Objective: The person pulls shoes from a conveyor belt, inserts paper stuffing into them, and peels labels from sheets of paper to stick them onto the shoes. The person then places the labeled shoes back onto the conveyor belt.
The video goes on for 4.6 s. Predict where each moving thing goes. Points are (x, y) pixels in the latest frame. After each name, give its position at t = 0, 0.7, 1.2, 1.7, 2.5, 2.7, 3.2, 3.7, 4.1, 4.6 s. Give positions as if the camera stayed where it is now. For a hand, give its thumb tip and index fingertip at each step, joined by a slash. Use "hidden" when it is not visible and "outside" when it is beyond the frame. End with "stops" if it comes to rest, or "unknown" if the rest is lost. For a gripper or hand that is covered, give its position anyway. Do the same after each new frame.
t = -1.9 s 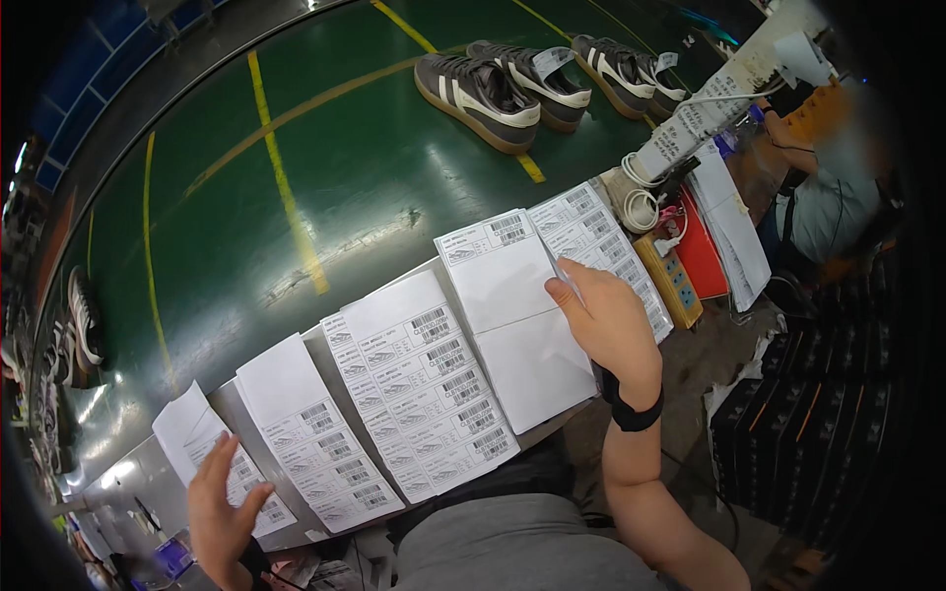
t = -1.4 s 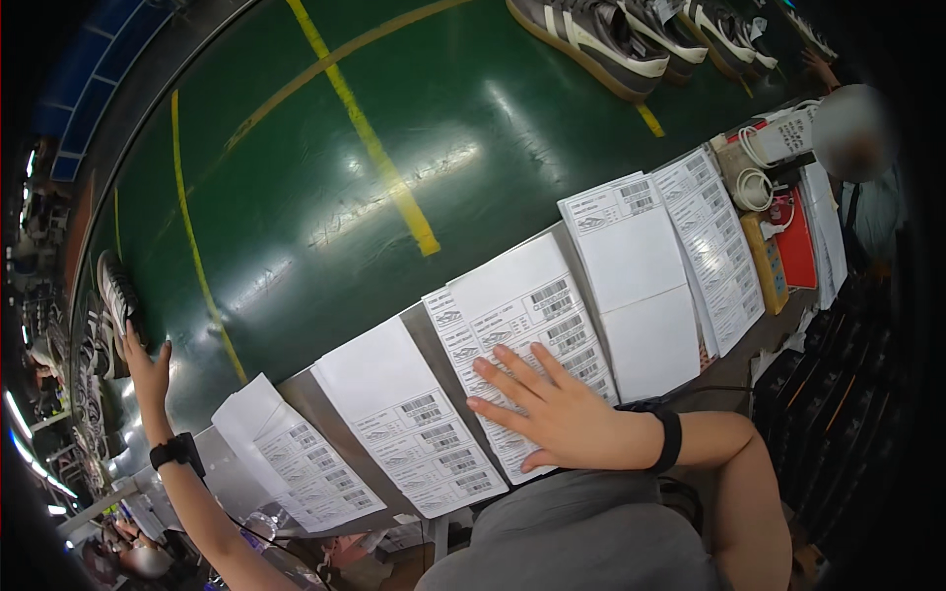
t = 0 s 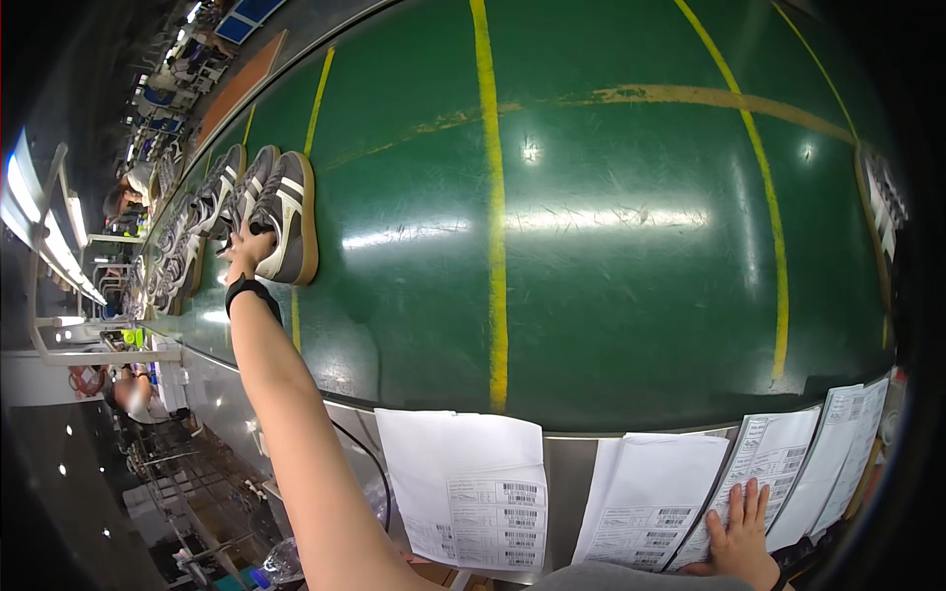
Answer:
grey sneaker with white stripes: (288, 219) (298, 213) (593, 203) (753, 308) (741, 257) (751, 261) (755, 511) (783, 426) (818, 225) (818, 225)
grey sneaker with white stripes: (254, 189) (255, 203) (491, 189) (681, 274) (708, 274) (708, 274) (708, 274) (708, 274) (710, 287) (699, 518)
left hand: (271, 237)/(241, 219) (278, 231)/(262, 225) (560, 225)/(532, 220) (684, 367)/(691, 304) (733, 360)/(731, 280) (758, 387)/(748, 329) outside/(722, 583) (739, 569)/(804, 459) (714, 394)/(700, 368) outside
right hand: (689, 569)/(707, 510) (678, 576)/(701, 522) (666, 567)/(696, 498) (786, 491)/(792, 453) (755, 294)/(754, 240) (764, 283)/(777, 239) (795, 440)/(789, 428) (857, 374)/(856, 380) (754, 319)/(767, 272) (730, 429)/(729, 424)

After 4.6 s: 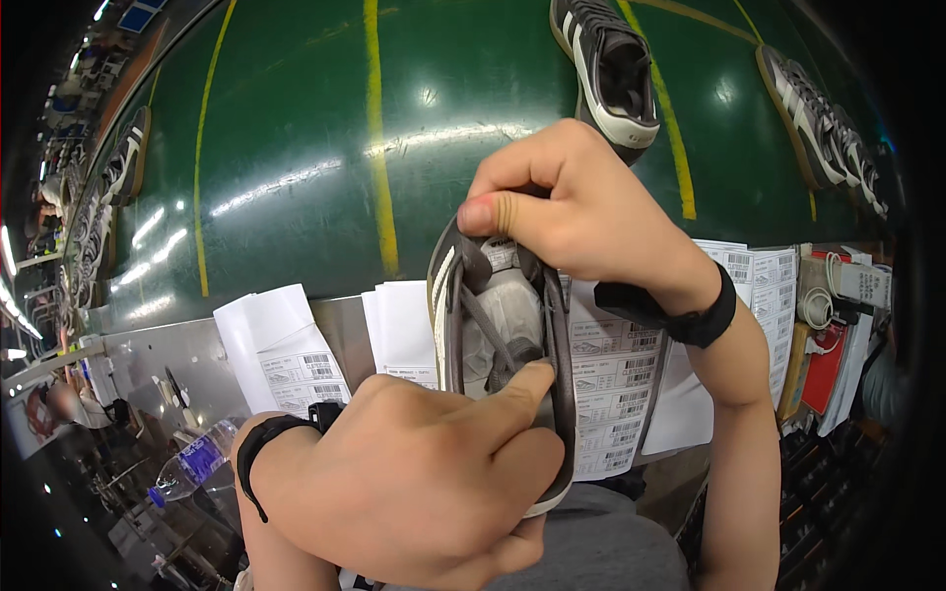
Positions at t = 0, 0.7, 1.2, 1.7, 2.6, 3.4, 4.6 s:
grey sneaker with white stripes: (500, 355) (561, 83) stops
white barcode label sheet: (406, 340) (406, 340) (444, 504) outside (425, 474) (445, 499) (445, 499)
small white barcode label: hidden (442, 382) (448, 463) (523, 576) (758, 119) (876, 216) (876, 216)
small white barcode label: hidden (443, 417) (458, 469) (527, 533) (431, 414) hidden hidden
left hand: (517, 511)/(475, 478) (403, 423)/(383, 367) (430, 469)/(418, 428) (519, 549)/(489, 508) (408, 436)/(381, 401) (456, 419)/(428, 368) (540, 443)/(555, 401)
right hand: (462, 217)/(479, 224) (488, 304)/(507, 270) (533, 429)/(545, 384) (603, 499)/(643, 507) (727, 97)/(740, 88) (712, 164)/(716, 114) (579, 437)/(601, 422)

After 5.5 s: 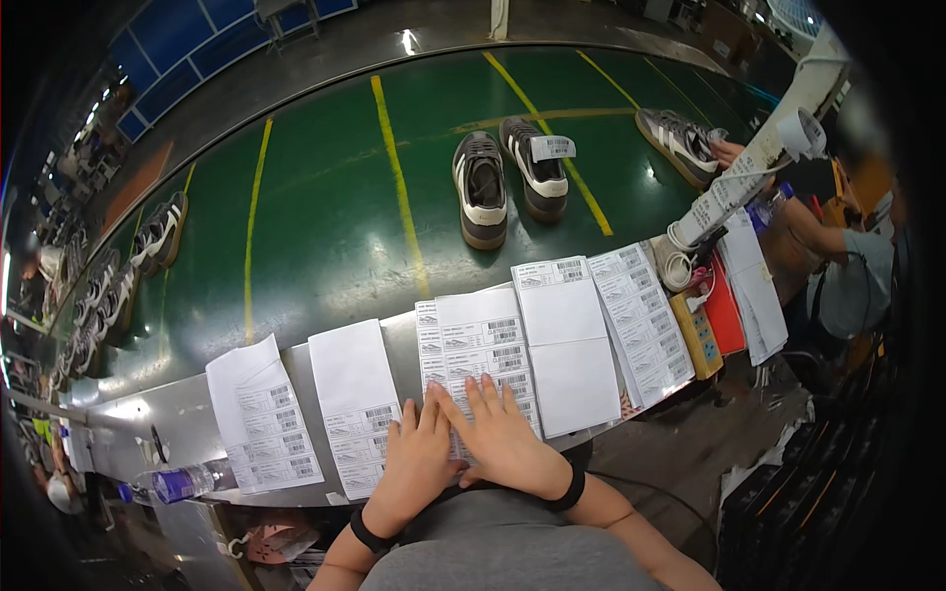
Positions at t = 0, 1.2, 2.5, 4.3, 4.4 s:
grey sneaker with white stripes: (167, 230) (167, 230) (167, 230) (167, 230) (167, 211)
grey sneaker with white stripes: (149, 235) (149, 235) (149, 235) (149, 235) (147, 216)
left hand: (454, 462)/(441, 402) (463, 463)/(472, 403) (462, 458)/(462, 405) (202, 250)/(175, 227) (198, 246)/(174, 236)
right hand: (463, 476)/(442, 390) (514, 420)/(495, 386) (510, 415)/(501, 405) (465, 350)/(443, 329) (464, 351)/(446, 332)

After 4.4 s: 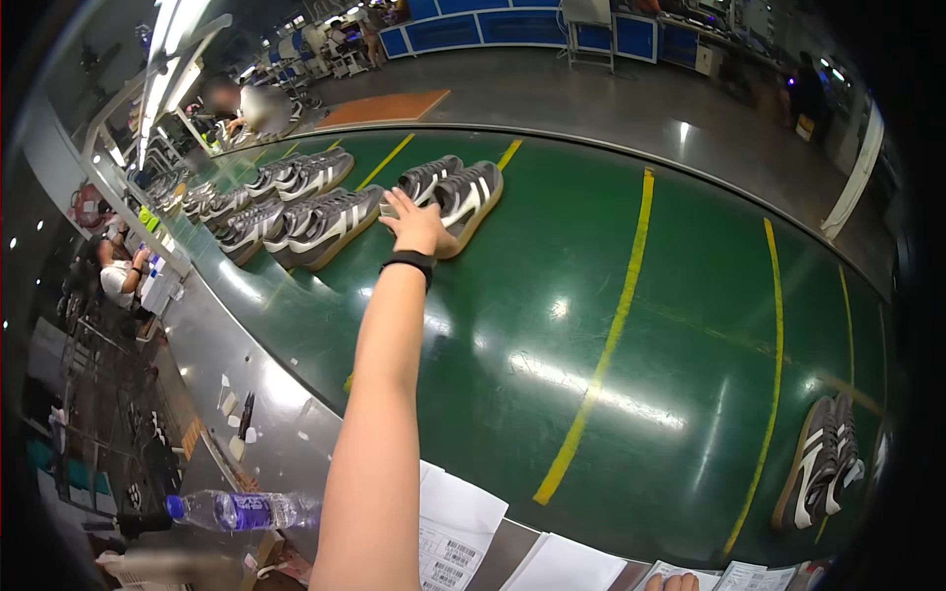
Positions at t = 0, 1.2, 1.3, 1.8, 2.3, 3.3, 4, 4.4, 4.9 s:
grey sneaker with white stripes: (467, 207) (610, 323) (679, 392) (695, 416) (695, 416) (695, 416) (690, 442) (681, 475) (681, 475)
grey sneaker with white stripes: (426, 182) (519, 323) (562, 367) (588, 368) (593, 364) (606, 354) (612, 351) (586, 355) (594, 351)
left hand: (456, 249)/(431, 209) (612, 336)/(586, 317) (652, 410)/(633, 383) (661, 407)/(632, 373) (668, 405)/(634, 378) (670, 413)/(645, 389) (660, 426)/(649, 392) (617, 406)/(577, 383) (551, 405)/(558, 376)
right hand: outside/(660, 577) (628, 583)/(644, 535) (627, 574)/(637, 532) (630, 538)/(636, 512) (618, 571)/(628, 529) (607, 562)/(610, 534) (606, 562)/(608, 531) (599, 572)/(603, 536) (592, 567)/(598, 532)

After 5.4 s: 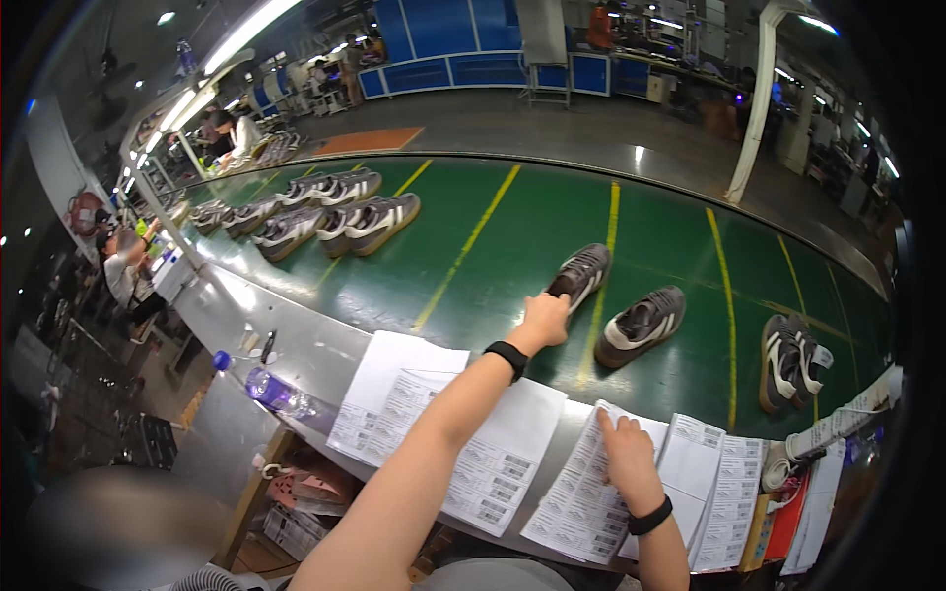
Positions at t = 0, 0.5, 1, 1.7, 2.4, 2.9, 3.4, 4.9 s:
grey sneaker with white stripes: (640, 327) (640, 327) (650, 322) (662, 331) (648, 383) (651, 393) (674, 386) (702, 313)
grey sneaker with white stripes: (573, 285) (571, 285) (573, 294) (573, 294) (573, 294) (573, 294) (573, 294) (569, 422)
left hand: (557, 325)/(558, 309) (559, 331)/(561, 315) (611, 371)/(643, 331) (606, 387)/(637, 337) (601, 467)/(613, 421) (611, 476)/(628, 425) (600, 390)/(621, 334) (575, 452)/(573, 409)
right hand: (614, 455)/(605, 413) (610, 454)/(599, 412) (605, 454)/(596, 417) (602, 474)/(604, 434) (648, 396)/(653, 389) (656, 369)/(655, 373) (693, 357)/(691, 352) (611, 351)/(608, 347)

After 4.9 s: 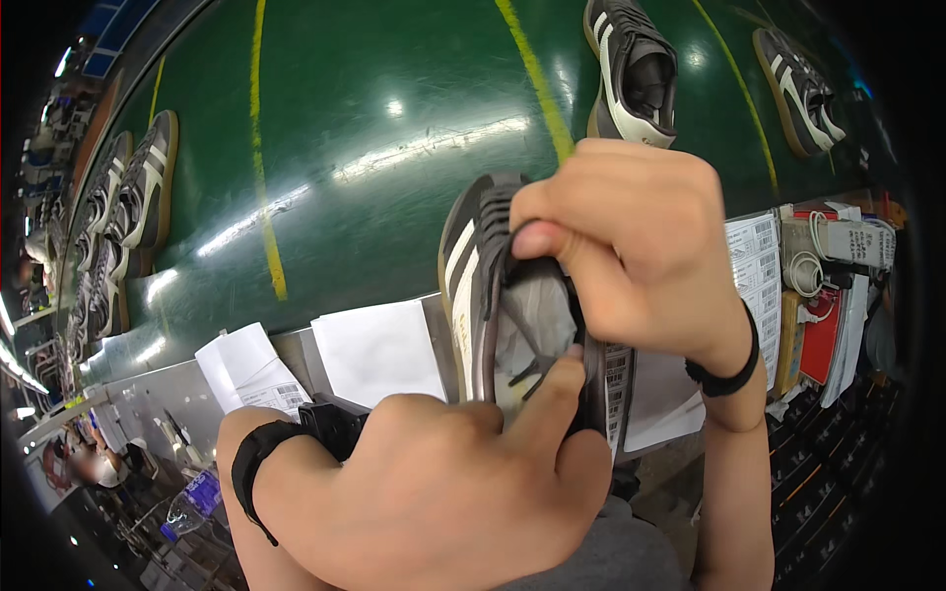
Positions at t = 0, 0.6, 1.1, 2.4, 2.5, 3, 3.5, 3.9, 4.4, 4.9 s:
grey sneaker with white stripes: (517, 325) (569, 68) stops
grey sneaker with white stripes: (145, 180) (145, 180) (145, 180) (145, 180) (145, 180) (163, 166) (330, 136) (368, 168) (419, 369) (521, 136)
grey sneaker with white stripes: (118, 222) (118, 222) (118, 222) (118, 222) (118, 222) (133, 191) (210, 138) (220, 154) stops
white barcode label sheet: (381, 362) (393, 399) (361, 440) (373, 431) stops
small white barcode label: hidden (399, 423) (382, 471) (788, 172) (779, 116) (706, 66) (753, 57) stops
left hand: (553, 501)/(516, 479) (381, 449)/(351, 453) (356, 501)/(336, 493) (291, 448)/(251, 403) (226, 384)/(180, 342) (165, 218)/(158, 230) (370, 275)/(334, 239) (439, 299)/(401, 271) (504, 551)/(437, 528) (302, 259)/(253, 206)
right hand: (546, 216)/(534, 209) (453, 452)/(460, 413) (436, 466)/(428, 405) (793, 190)/(816, 164) (778, 129)/(791, 120) (699, 61)/(720, 52) (612, 147)/(613, 33) (421, 183)/(409, 123) (419, 243)/(414, 240) (548, 38)/(521, 6)

